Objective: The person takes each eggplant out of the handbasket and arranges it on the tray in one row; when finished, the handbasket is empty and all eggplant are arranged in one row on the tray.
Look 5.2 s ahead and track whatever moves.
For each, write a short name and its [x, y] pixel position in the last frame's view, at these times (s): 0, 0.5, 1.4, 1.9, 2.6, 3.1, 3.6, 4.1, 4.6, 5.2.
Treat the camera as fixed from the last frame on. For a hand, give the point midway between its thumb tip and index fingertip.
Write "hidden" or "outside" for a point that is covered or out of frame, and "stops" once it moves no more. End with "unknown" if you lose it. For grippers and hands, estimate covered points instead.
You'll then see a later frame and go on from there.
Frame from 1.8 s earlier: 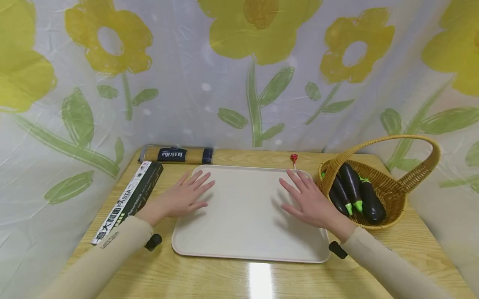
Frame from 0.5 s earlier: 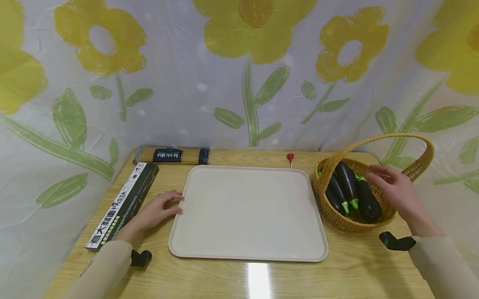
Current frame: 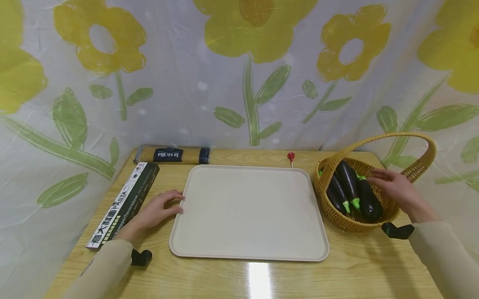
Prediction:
dark purple eggplant with green stem: [369, 200] [369, 200] [364, 200] [366, 197] [360, 192] [345, 200] [308, 207] [269, 201] [236, 196] [220, 198]
right hand: [360, 173] [355, 176] [347, 185] [351, 178] [350, 178] [334, 188] [297, 195] [258, 193] [227, 187] [209, 190]

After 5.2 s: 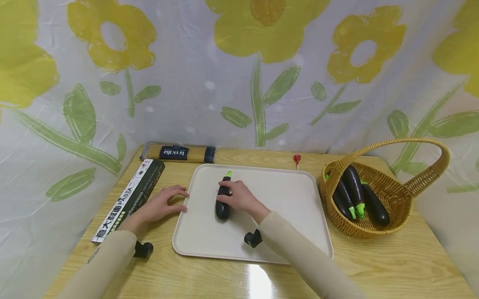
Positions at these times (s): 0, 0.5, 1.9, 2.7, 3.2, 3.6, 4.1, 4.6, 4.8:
right hand: [214, 190] [212, 191] [217, 192] [234, 199] [265, 203] [298, 200] [344, 178] [353, 160] [354, 161]

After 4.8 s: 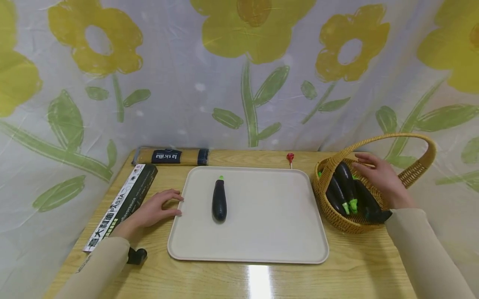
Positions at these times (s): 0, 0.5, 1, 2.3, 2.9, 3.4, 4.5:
dark purple eggplant with green stem: [346, 184] [346, 183] [346, 183] [346, 182] [352, 192] [354, 209] [293, 212]
right hand: [346, 158] [339, 166] [336, 170] [336, 171] [342, 177] [344, 194] [283, 201]

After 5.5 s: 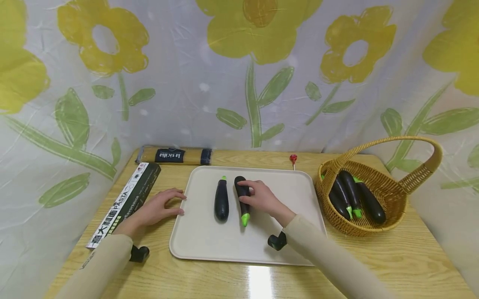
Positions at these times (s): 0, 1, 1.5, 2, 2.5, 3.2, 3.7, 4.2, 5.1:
right hand: [234, 191] [225, 187] [225, 188] [234, 195] [252, 211] [292, 202] [358, 170] [362, 161] unknown

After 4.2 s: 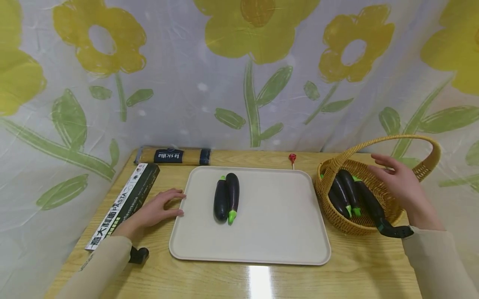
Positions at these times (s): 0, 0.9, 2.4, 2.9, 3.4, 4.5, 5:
dark purple eggplant with green stem: [370, 200] [370, 200] [370, 201] [369, 196] [366, 191] [354, 217] [307, 210]

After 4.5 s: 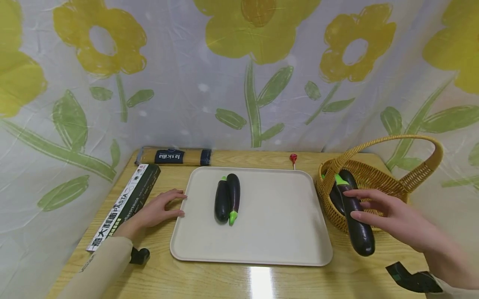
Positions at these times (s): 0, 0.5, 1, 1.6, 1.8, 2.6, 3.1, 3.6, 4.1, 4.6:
dark purple eggplant with green stem: [356, 218] [309, 211] [271, 206] [251, 200] [249, 200] [244, 202] stops
right hand: [340, 201] [295, 198] [259, 195] [240, 190] [238, 190] [237, 194] [238, 194] [255, 201] [307, 194] [349, 174]

